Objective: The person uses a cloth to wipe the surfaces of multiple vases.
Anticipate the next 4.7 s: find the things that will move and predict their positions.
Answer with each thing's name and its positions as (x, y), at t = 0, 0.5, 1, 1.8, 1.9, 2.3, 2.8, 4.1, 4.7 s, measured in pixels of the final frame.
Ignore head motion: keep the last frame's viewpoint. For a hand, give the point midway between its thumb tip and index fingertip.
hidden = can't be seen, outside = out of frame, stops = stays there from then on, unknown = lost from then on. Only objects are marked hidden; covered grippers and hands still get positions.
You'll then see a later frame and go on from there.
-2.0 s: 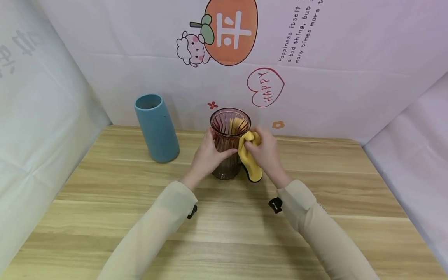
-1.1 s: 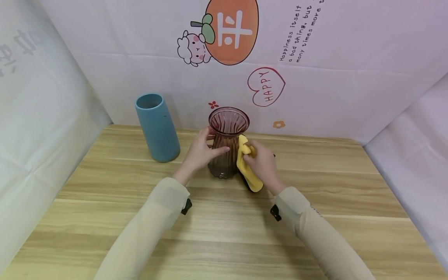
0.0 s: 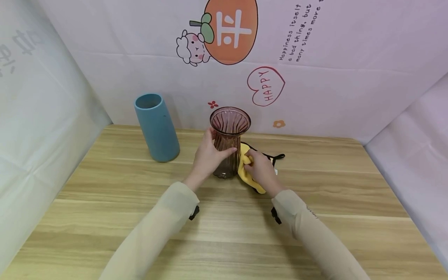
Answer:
yellow cleaning cloth: (249, 169) (247, 154) (244, 163) (245, 156) (245, 151) (243, 158) (244, 164) (244, 169) (244, 148)
right hand: (249, 161) (251, 137) (247, 153) (250, 146) (250, 142) (246, 153) (248, 154) (246, 160) (249, 135)

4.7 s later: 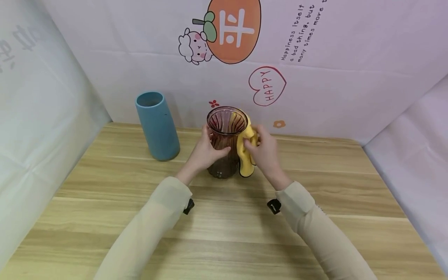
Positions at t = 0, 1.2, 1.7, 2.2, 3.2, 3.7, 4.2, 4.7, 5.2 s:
yellow cleaning cloth: (245, 147) (247, 141) (248, 163) (247, 153) (248, 162) (248, 160) (250, 159) (253, 155) (260, 149)
left hand: (226, 134) (226, 136) (229, 135) (229, 136) (230, 139) (227, 144) (228, 143) (228, 142) (228, 136)
right hand: (251, 135) (252, 131) (248, 160) (249, 137) (248, 160) (252, 155) (259, 150) (264, 146) (276, 139)

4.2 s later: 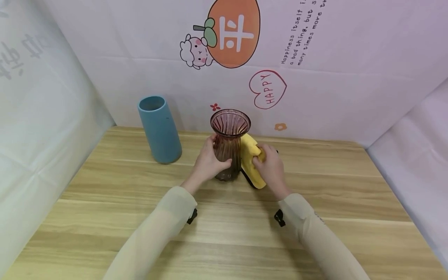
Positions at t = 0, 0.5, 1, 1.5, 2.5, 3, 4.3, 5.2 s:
pink ribbed glass vase: (228, 144) (228, 142) (228, 137) (226, 132) (223, 126) stops
yellow cleaning cloth: (251, 161) (253, 158) (261, 151) (265, 150) (260, 152) (259, 152) (256, 153) (254, 154)
left hand: (229, 146) (229, 144) (229, 139) (227, 134) (222, 129) (221, 128) (154, 116) (158, 117)
right hand: (260, 153) (265, 148) (277, 142) (282, 141) (276, 144) (274, 144) (272, 143) (270, 144)

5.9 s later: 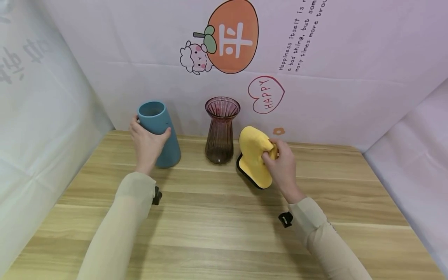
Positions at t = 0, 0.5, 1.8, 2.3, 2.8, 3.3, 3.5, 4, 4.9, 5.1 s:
blue ceramic vase: (160, 135) (160, 136) (164, 139) (175, 145) (189, 151) (207, 156) (214, 157) (225, 159) stops
yellow cleaning cloth: (255, 157) (255, 157) (254, 155) (253, 156) (250, 154) (244, 156) (245, 154) (247, 159) (243, 157) (243, 157)
left hand: (157, 121) (158, 122) (163, 125) (173, 131) (188, 137) (207, 144) (215, 145) (227, 147) stops
right hand: (271, 147) (270, 147) (270, 146) (270, 146) (266, 146) (261, 147) (259, 148) (250, 152) stops

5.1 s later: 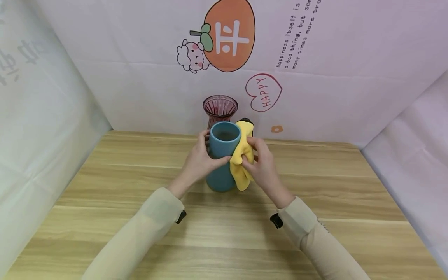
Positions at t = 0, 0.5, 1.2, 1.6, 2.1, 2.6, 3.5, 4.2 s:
yellow cleaning cloth: (242, 155) (244, 173) (246, 171) (249, 150) (245, 165) (246, 180) (245, 149) (246, 180)
right hand: (247, 148) (249, 164) (251, 157) (255, 137) (252, 155) (249, 166) (251, 136) (248, 168)

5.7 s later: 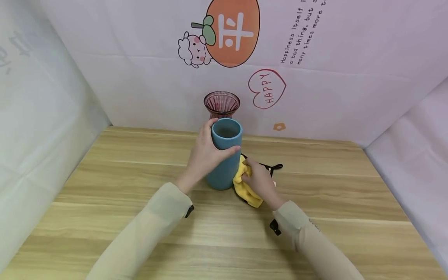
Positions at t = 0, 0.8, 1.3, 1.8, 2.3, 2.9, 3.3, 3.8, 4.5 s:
yellow cleaning cloth: (245, 181) (244, 151) (243, 176) (245, 162) (243, 155) (245, 180) (246, 154) (244, 156) (246, 175)
right hand: (247, 171) (252, 136) (247, 163) (251, 145) (250, 145) (247, 168) (253, 140) (252, 144) (250, 162)

